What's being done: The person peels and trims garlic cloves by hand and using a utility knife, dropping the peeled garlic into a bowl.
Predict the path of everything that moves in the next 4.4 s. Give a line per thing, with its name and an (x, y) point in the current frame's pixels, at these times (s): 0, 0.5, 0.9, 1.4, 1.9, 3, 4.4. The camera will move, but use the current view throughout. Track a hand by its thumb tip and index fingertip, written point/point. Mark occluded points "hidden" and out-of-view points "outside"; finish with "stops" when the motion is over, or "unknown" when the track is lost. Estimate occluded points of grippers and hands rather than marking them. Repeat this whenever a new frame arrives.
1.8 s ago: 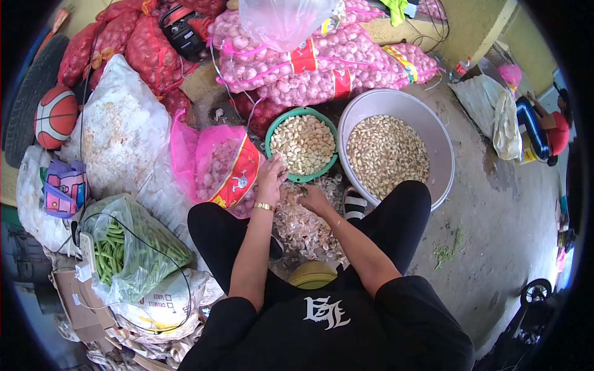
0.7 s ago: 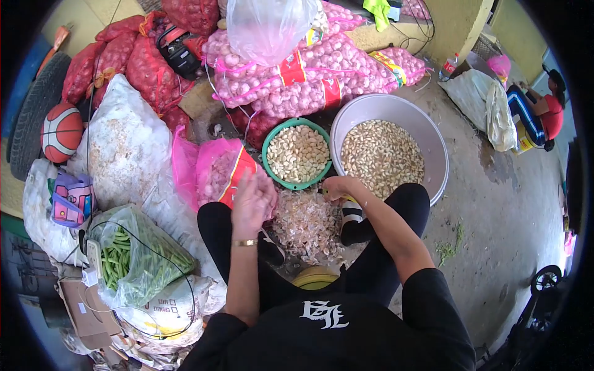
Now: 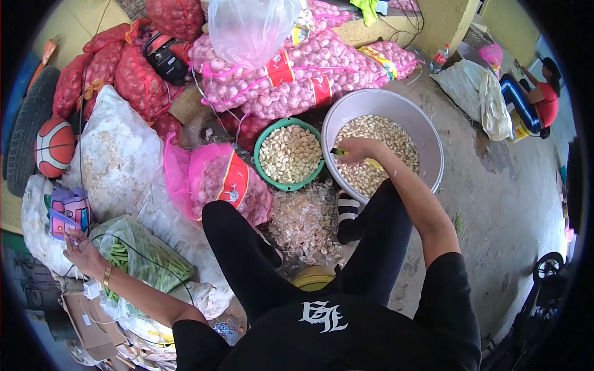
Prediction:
yellow utility knife: (354, 156) (360, 150) (379, 161) (385, 169) (361, 145) (268, 169) (287, 160)
left hand: (68, 241)/(64, 233) (75, 224)/(68, 225) (182, 132)/(167, 128) (284, 123)/(275, 115) (238, 153)/(238, 143) (269, 178)/(271, 177) (274, 171)/(275, 169)
right hand: (341, 164)/(345, 159) (345, 156)/(350, 152) (365, 162)/(372, 161) (370, 162)/(377, 160) (351, 143)/(351, 143) (277, 154)/(271, 153) (282, 152)/(281, 163)

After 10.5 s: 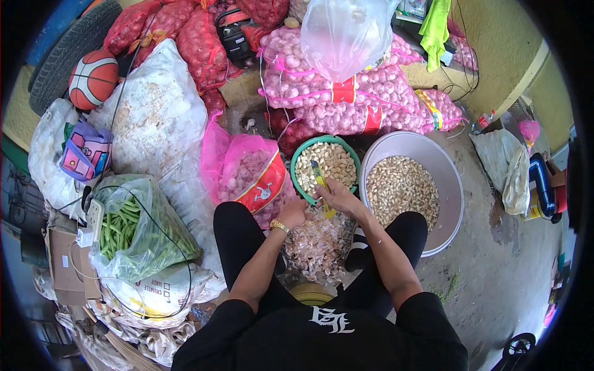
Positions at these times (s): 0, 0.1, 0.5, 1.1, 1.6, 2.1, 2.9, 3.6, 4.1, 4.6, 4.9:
yellow utility knife: (322, 187) (322, 187) (323, 188) (322, 188) (322, 189) (327, 192) (331, 194) (333, 197) (336, 198) stops
left hand: (312, 217)/(305, 208) (313, 218)/(306, 209) (313, 218)/(307, 207) (313, 218)/(306, 207) (308, 225)/(303, 210) (311, 234)/(308, 216) (314, 235)/(313, 216) (316, 235)/(315, 217) (317, 235)/(316, 216) (318, 235)/(317, 217) (320, 230)/(318, 213)
right hand: (317, 187)/(316, 190) (318, 187)/(317, 190) (318, 188)/(319, 192) (317, 188)/(318, 192) (318, 190)/(321, 192) (324, 193)/(329, 194) (329, 198)/(337, 197) (331, 200)/(338, 199) (333, 200)/(339, 198) stops

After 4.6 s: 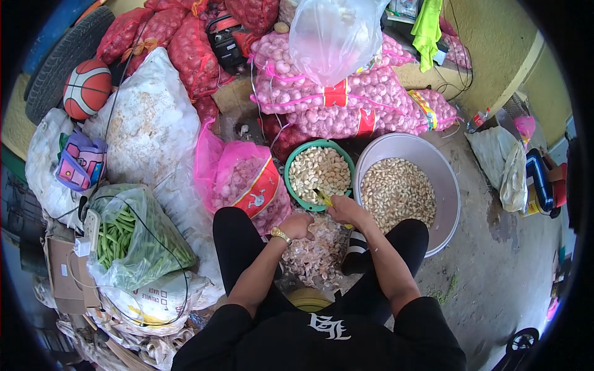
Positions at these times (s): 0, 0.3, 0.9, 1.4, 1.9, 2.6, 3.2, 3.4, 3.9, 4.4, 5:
yellow utility knife: (330, 205) (331, 203) (341, 192) (387, 185) (387, 185) (402, 180) (409, 193) (425, 196) (415, 204) stops
left hand: (312, 241)/(311, 223) (314, 235)/(312, 219) (328, 212)/(323, 203) (371, 193)/(369, 188) (371, 187)/(371, 185) (378, 188)/(379, 184) (378, 189)/(378, 185) (378, 189)/(377, 185) (378, 191)/(378, 186) (412, 182)/(418, 185) (403, 183)/(407, 181)
right hand: (327, 208)/(335, 205) (329, 207)/(335, 204) (340, 196)/(345, 192) (385, 186)/(383, 190) (385, 184)/(382, 189) (401, 180)/(404, 180) (407, 197)/(408, 194) (422, 199)/(427, 193) (413, 206)/(414, 204) (410, 206)/(414, 206) (412, 198)/(411, 199)

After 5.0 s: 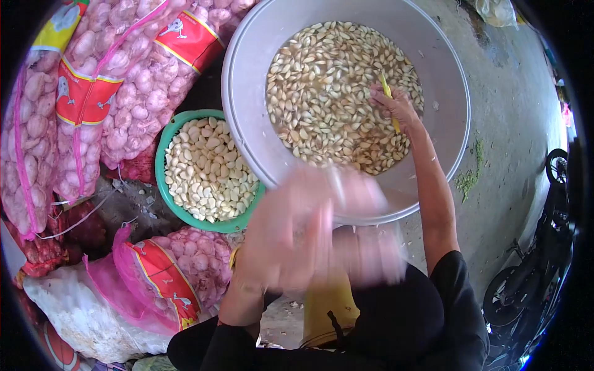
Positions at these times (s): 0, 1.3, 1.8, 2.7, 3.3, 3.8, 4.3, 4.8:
yellow utility knife: (389, 99) (381, 101) (372, 112) (357, 97) (382, 104) (319, 103) (360, 103) (361, 128)
left hand: (345, 229)/(359, 211) (302, 147)/(298, 136) (301, 148)/(299, 136) (305, 150)/(303, 136) (301, 147)/(299, 138) stops
right hand: (374, 92)/(373, 91) (365, 94)/(364, 91) (354, 102)/(351, 101) (336, 95)/(334, 94) (373, 107)/(378, 100) (316, 111)/(321, 100) (346, 107)/(355, 106) (360, 137)/(362, 128)

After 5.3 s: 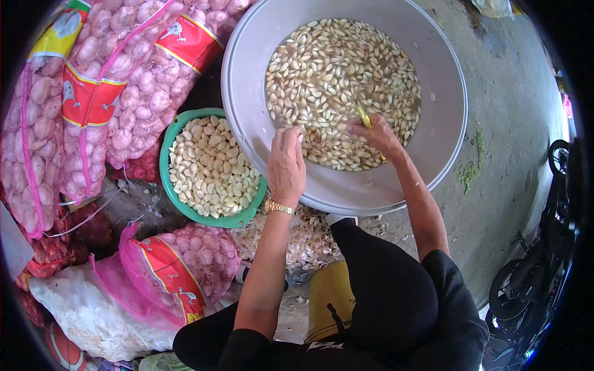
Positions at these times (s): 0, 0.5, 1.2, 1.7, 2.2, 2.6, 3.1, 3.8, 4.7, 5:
yellow utility knife: (367, 123) (342, 133) (346, 135) (384, 99) (396, 65) (398, 94) (371, 111) (343, 133) (323, 77) (352, 93)
garlic clove: hidden (309, 140) (310, 142) (303, 138) (301, 138) (300, 138) (295, 142) hidden hidden hidden
garlic clove: hidden hidden hidden hidden hidden hidden hidden (311, 134) (303, 141) (301, 144)
left hand: (302, 140)/(297, 127) (315, 145)/(305, 135) (316, 147)/(311, 135) (305, 141)/(303, 130) (305, 141)/(303, 130) (303, 141)/(301, 131) (300, 144)/(296, 134) (310, 142)/(301, 130) (305, 145)/(304, 135) (301, 149)/(301, 136)
right hand: (350, 129)/(351, 127) (317, 138)/(322, 141) (323, 142)/(324, 145) (370, 105)/(370, 102) (394, 71)/(395, 60) (382, 83)/(380, 84) (355, 105)/(354, 102) (318, 133)/(319, 134) (326, 82)/(326, 71) (334, 92)/(336, 94)

